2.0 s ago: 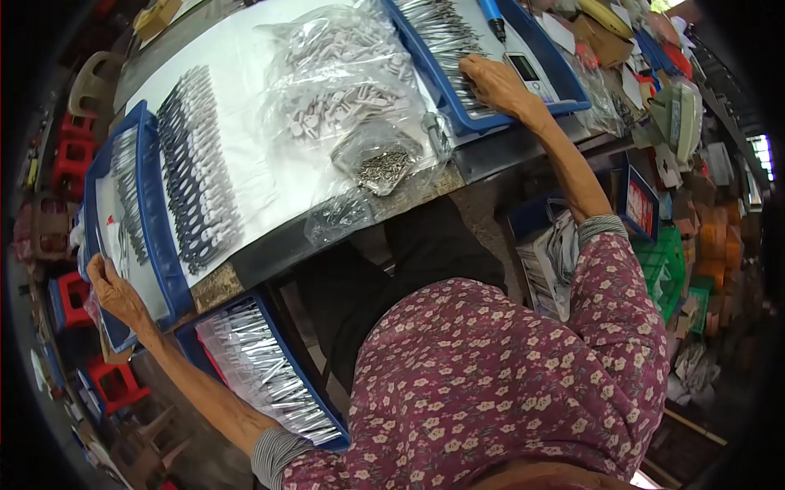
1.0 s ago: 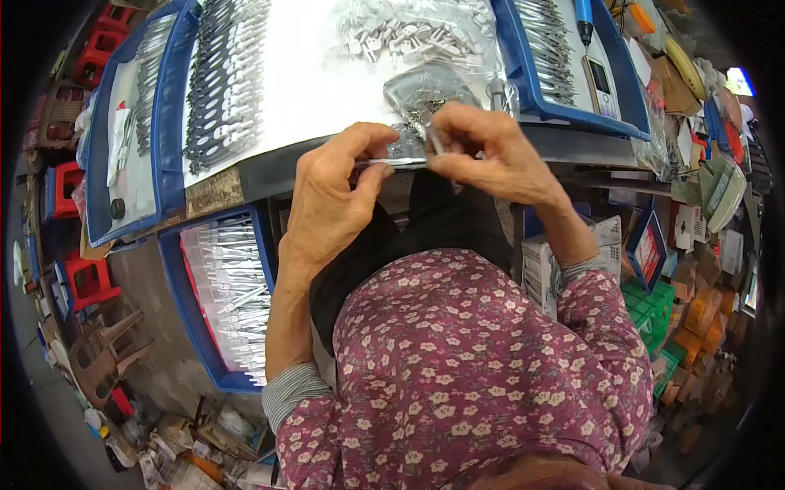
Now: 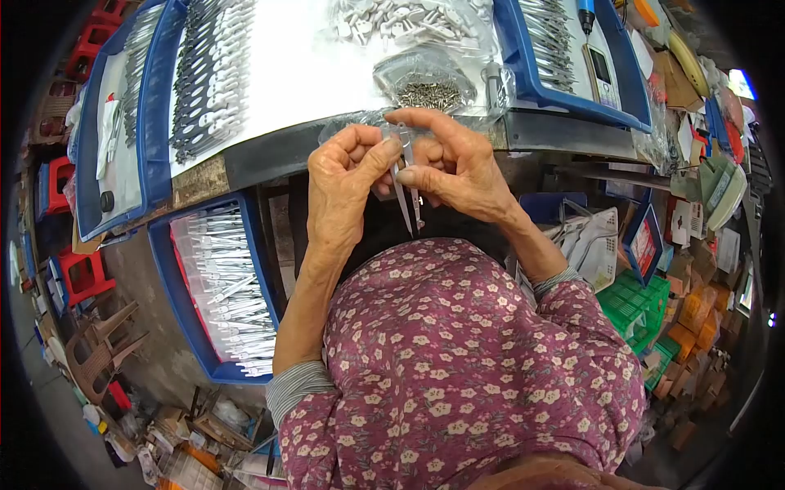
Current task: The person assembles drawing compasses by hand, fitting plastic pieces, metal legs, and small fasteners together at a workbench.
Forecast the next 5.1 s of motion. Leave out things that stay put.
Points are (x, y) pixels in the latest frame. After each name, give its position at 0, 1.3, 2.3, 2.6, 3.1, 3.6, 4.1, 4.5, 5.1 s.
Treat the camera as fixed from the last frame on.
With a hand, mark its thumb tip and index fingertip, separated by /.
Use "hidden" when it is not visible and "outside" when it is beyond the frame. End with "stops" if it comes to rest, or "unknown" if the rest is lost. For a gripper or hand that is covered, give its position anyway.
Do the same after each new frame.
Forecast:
silver compass leg with needle point: (399, 187) (401, 183) (424, 138) (422, 138) (408, 117) (404, 114) (394, 106) (386, 115) (392, 126)
silver compass leg with thumb screw: (413, 184) (409, 183) (430, 138) (428, 138) (417, 111) (412, 115) (401, 110) (393, 119) (395, 132)
white plastic compass head: hidden hidden hidden hidden hidden hidden (440, 24) (417, 90) (415, 119)
left hand: (393, 138)/(394, 142) (403, 143)/(402, 152) (433, 120)/(432, 128) (428, 120)/(430, 129) (425, 108)/(418, 106) (407, 116)/(401, 111) (392, 116)/(388, 111) (385, 121)/(381, 115) (389, 139)/(385, 125)
right hand: (407, 176)/(393, 121) (414, 134)/(392, 125) (451, 80)/(422, 82) (448, 80)/(420, 81) (434, 94)/(420, 90) (441, 27)/(436, 18) (439, 28)/(437, 15) (429, 76)/(429, 78) (423, 105)/(424, 108)

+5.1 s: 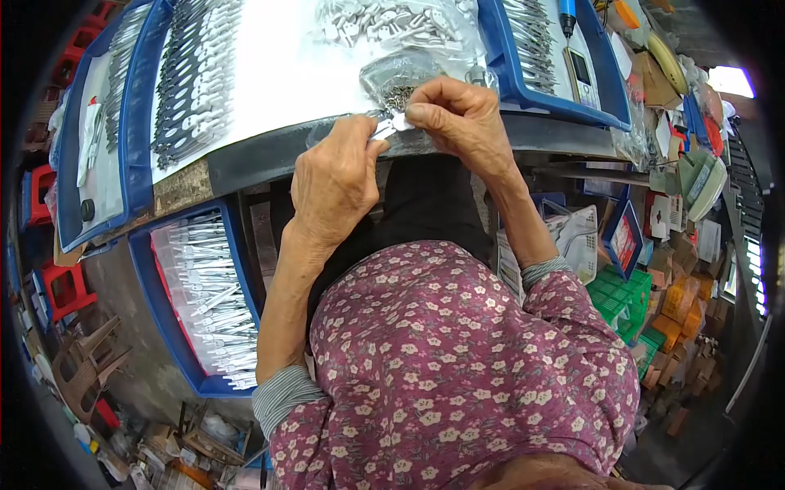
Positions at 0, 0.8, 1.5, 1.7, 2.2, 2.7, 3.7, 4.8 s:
silver compass leg with needle point: (379, 129) (373, 172) hidden hidden hidden hidden hidden hidden
silver compass leg with thumb screw: (383, 135) (374, 176) hidden hidden hidden hidden hidden hidden
white plastic compass head: (402, 121) (392, 168) (399, 196) (400, 200) (402, 203) (401, 205) (394, 192) (394, 185)
left hand: (377, 142)/(373, 128) (375, 179)/(372, 168) (385, 203)/(382, 194) (383, 209)/(387, 199) (390, 211)/(387, 204) (389, 211)/(389, 204) (385, 200)/(381, 195) (383, 192)/(381, 185)
right hand: (411, 108)/(411, 111) (403, 173)/(399, 157) (404, 202)/(404, 190) (405, 207)/(406, 195) (409, 212)/(410, 202) (406, 211)/(409, 202) (400, 198)/(396, 184) (401, 193)/(395, 176)

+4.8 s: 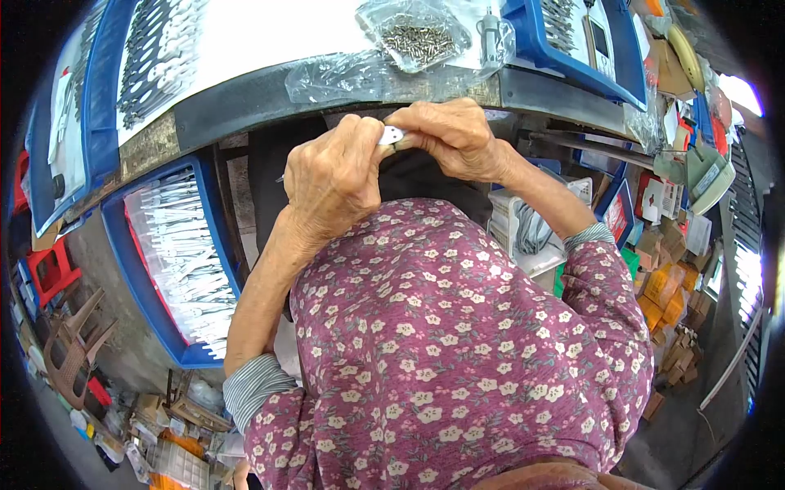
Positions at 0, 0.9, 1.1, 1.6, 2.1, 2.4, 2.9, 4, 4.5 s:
silver compass leg with thumb screw: hidden hidden hidden (355, 126) (382, 150) (381, 149) (378, 150) hidden hidden
white plastic compass head: (392, 135) (391, 96) (388, 93) (393, 92) (395, 75) (389, 67) (389, 63) (408, 82) (414, 81)
tiny metal screw: hidden hidden hidden hidden (427, 43) (420, 44) (397, 64) (413, 86) hidden
left hand: (378, 142)/(376, 133) (380, 109)/(371, 103) (379, 107)/(371, 100) (392, 110)/(383, 103) (393, 90)/(391, 89) (382, 83)/(383, 80) (387, 78)/(383, 76) (406, 95)/(402, 94) (413, 94)/(409, 93)
right hand: (400, 144)/(394, 124) (436, 52)/(433, 42) (420, 47)/(419, 39) (427, 41)/(428, 37) (441, 39)/(434, 38) (436, 40)/(430, 36) (407, 64)/(404, 56) (418, 83)/(423, 57) (423, 80)/(424, 53)

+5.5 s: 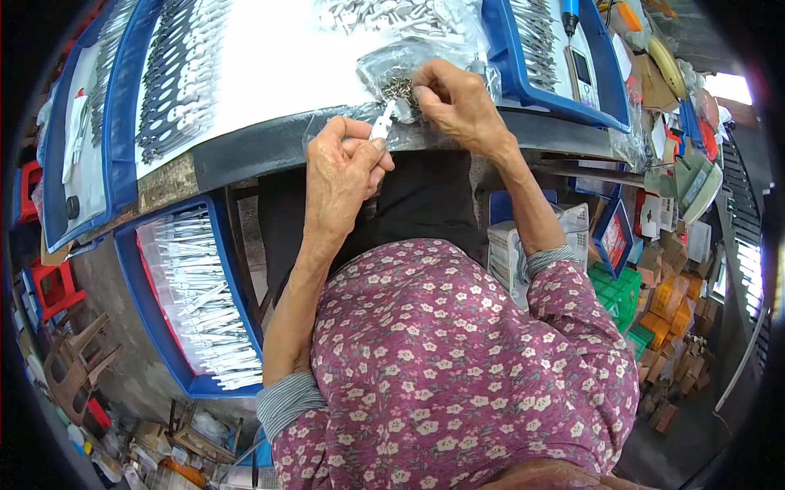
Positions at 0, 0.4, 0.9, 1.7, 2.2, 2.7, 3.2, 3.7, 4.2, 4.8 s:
white plastic compass head: (383, 125) (388, 127) (389, 131) (400, 135) (399, 142) (403, 141) (398, 135) (347, 125) (278, 37) outside
tiny metal screw: (413, 88) (396, 125) (396, 129) hidden hidden hidden hidden hidden hidden hidden
left hand: (381, 137)/(378, 137) (392, 137)/(388, 137) (386, 142)/(383, 139) (397, 147)/(396, 148) (401, 149)/(394, 153) (404, 140)/(397, 154) (398, 133)/(389, 146) (350, 128)/(349, 114) (239, 88)/(216, 37) (283, 110)/(267, 76)
right hand: (420, 91)/(422, 87) (403, 126)/(405, 118) (405, 130)/(410, 125) (411, 131)/(401, 116) (408, 132)/(397, 136) (418, 123)/(404, 132) (409, 119)/(398, 126) (376, 132)/(356, 114) (295, 37)/(281, 22) outside

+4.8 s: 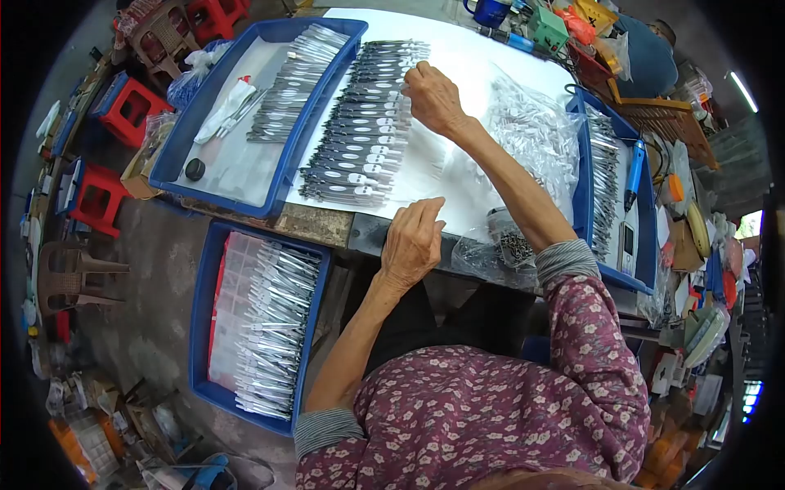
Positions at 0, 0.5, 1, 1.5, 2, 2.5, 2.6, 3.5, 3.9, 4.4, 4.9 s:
left hand: (437, 225)/(439, 200) (442, 225)/(443, 200) (439, 224)/(442, 202) (335, 178)/(339, 166) (270, 141)/(273, 134) (275, 141)/(276, 132) (274, 141)/(275, 132) (263, 139)/(266, 129) stops
right hand: (411, 92)/(412, 84) (407, 91)/(406, 81) (460, 74)/(456, 54) (628, 227)/(635, 168) (570, 259)/(569, 243) (679, 408)/(706, 370) (678, 422)/(707, 390) (652, 440)/(676, 421) (655, 445)/(674, 430) (651, 436)/(666, 421) (656, 439)/(670, 425)

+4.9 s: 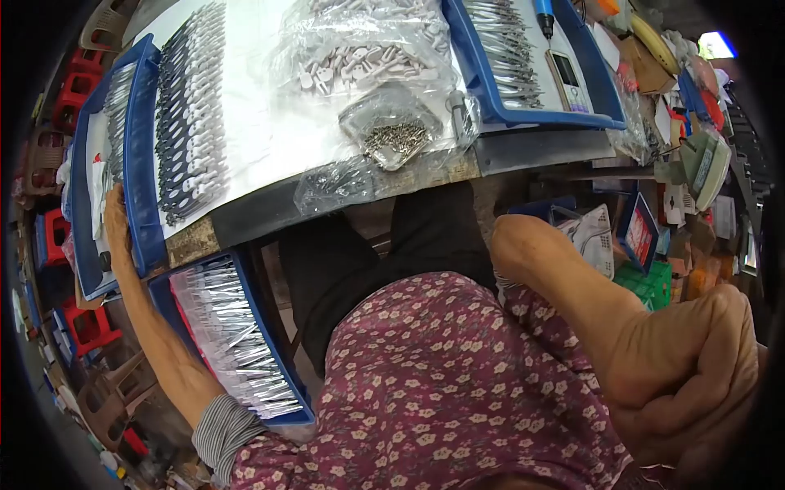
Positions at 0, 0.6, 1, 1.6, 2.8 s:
left hand: (122, 192)/(124, 186) (127, 196)/(125, 185) (128, 198)/(126, 190) (108, 195)/(108, 191) (341, 181)/(322, 162)
right hand: (661, 488)/(681, 484) (699, 407)/(713, 380) (533, 55)/(524, 45) (512, 68)/(514, 59) (375, 196)/(375, 184)

